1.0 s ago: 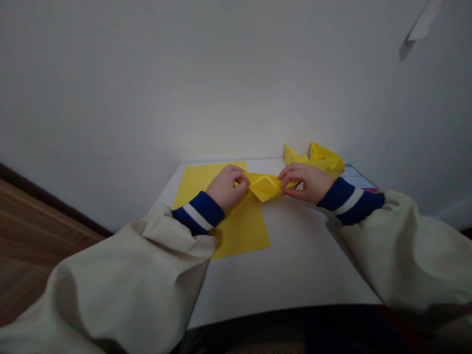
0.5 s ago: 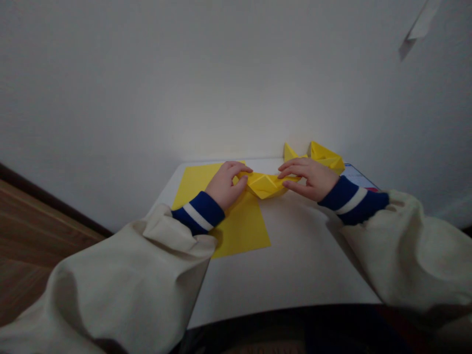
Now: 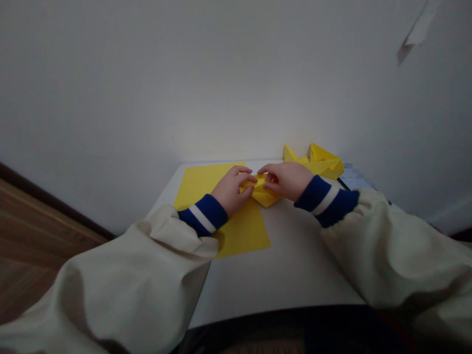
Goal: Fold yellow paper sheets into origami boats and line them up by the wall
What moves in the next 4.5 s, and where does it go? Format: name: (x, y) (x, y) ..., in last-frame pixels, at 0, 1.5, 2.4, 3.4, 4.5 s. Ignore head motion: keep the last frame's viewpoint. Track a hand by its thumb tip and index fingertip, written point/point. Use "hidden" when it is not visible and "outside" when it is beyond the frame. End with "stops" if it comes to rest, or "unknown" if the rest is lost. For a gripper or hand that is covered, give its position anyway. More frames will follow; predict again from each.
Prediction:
yellow origami boat: (264, 193) (270, 197) (268, 193) (262, 193) (258, 185)
left hand: (251, 186)/(256, 182) (248, 201)/(253, 203) (255, 194)/(261, 201) (240, 183)/(249, 185) (241, 175)/(234, 160)
right hand: (266, 183)/(260, 175) (270, 182)/(269, 184) (280, 198)/(272, 205) (283, 181)/(272, 185) (281, 188)/(281, 188)

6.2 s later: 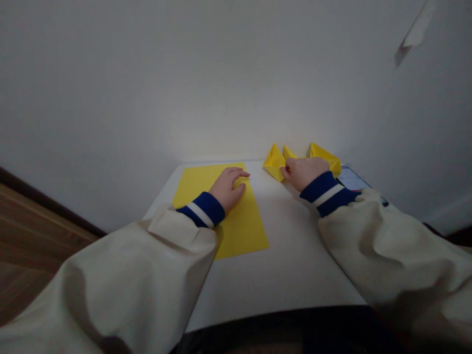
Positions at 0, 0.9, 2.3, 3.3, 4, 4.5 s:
yellow paper sheet: (230, 215) (229, 214) (248, 204) (257, 207) (262, 209) (264, 210)
left hand: (243, 184)/(248, 177) (246, 193)/(241, 179) (239, 187)/(229, 179) (228, 161)/(234, 183) (254, 202)/(237, 191) (253, 202)/(243, 192)
right hand: (283, 166)/(290, 170) (263, 219)/(251, 197) (284, 202)/(276, 202) (282, 194)/(291, 198) (284, 196)/(290, 201) (279, 196)/(293, 198)

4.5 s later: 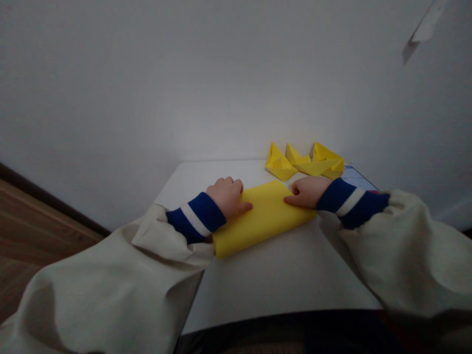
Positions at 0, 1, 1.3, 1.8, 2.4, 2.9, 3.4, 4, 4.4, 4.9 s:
yellow paper sheet: (263, 215) (272, 226) (274, 228) (278, 211) (278, 205) (281, 209) (279, 210) (287, 212) stops
left hand: (251, 205)/(240, 194) (261, 210)/(259, 192) (258, 208)/(256, 195) (247, 187)/(246, 185) (246, 184)/(247, 175) (249, 186)/(248, 179) (249, 184)/(250, 179) (261, 181)/(265, 175) stops
right hand: (282, 199)/(298, 201) (281, 205)/(286, 193) (285, 198)/(292, 198) (295, 187)/(304, 189) (295, 176)/(301, 180) (296, 174)/(303, 179) (283, 198)/(274, 185) (274, 177)/(278, 178) (278, 177)/(282, 179) (278, 176)/(281, 175)

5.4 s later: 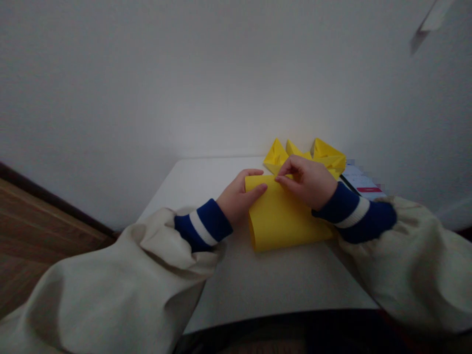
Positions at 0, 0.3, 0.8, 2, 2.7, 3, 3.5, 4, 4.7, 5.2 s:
yellow paper sheet: (286, 213) (285, 209) (289, 210) (264, 201) (269, 211) (270, 208) (270, 205) stops
left hand: (267, 186)/(268, 177) (271, 191)/(272, 193) (269, 190)/(274, 193) (236, 177)/(238, 173) (233, 191)/(237, 191) (232, 188)/(240, 189) (241, 190)/(244, 189) (253, 214)/(245, 193) (252, 220)/(244, 193) (258, 213)/(252, 189)
right hand: (279, 177)/(282, 177) (280, 171)/(271, 169) (274, 179)/(259, 173) (296, 188)/(286, 179) (298, 187)/(292, 187) (295, 184)/(291, 184) (295, 182)/(291, 182) (293, 186)/(291, 183) (285, 209)/(274, 200) (273, 204)/(276, 194)

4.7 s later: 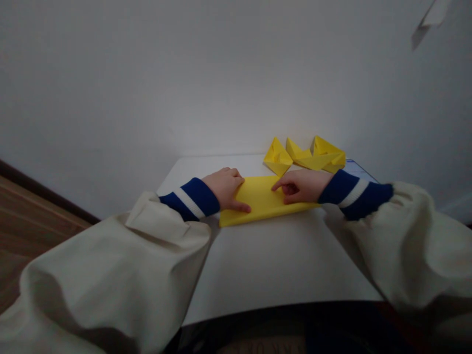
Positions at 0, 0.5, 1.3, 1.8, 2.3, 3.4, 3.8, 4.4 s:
yellow origami boat: (277, 157) (277, 157) (277, 157) (277, 157) (277, 157) (277, 157) (277, 157) (286, 150)
yellow paper sheet: (266, 199) (267, 195) (264, 194) (265, 192) (265, 197) (265, 195) (264, 190) (261, 187)
left hand: (251, 211)/(244, 186) (258, 203)/(252, 181) (271, 215)/(250, 185) (273, 217)/(250, 182) (255, 224)/(249, 181) (263, 230)/(257, 186) (271, 215)/(262, 188) (271, 214)/(264, 191)
right hand: (285, 200)/(274, 192) (273, 195)/(276, 185) (272, 212)/(276, 186) (268, 216)/(276, 187) (285, 220)/(284, 187) (280, 218)/(273, 193) (274, 194)/(271, 176) (294, 163)/(302, 144)

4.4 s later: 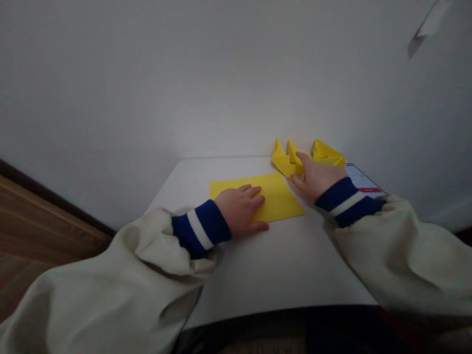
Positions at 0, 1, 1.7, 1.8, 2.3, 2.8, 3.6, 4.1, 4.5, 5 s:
yellow origami boat: (284, 162) (271, 160) stops
yellow paper sheet: (260, 199) (259, 198) (257, 181) (256, 179) (248, 179) (239, 183) (236, 181) (261, 187) (265, 185) (272, 191)
left hand: (269, 226)/(262, 202) (270, 225)/(270, 210) (265, 199)/(258, 199) (263, 197)/(258, 197) (267, 197)/(263, 195) (257, 198)/(255, 196) (264, 207)/(262, 202) (253, 204)/(252, 204) (258, 206)/(258, 202) (241, 204)/(241, 206)
right hand: (292, 174)/(300, 155) (290, 171)/(289, 155) (274, 197)/(270, 196) (273, 194)/(270, 193) (273, 196)/(273, 194) (281, 194)/(281, 192) (272, 202)/(270, 203) (286, 199)/(281, 202) (272, 204)/(273, 205) (288, 207)/(284, 208)

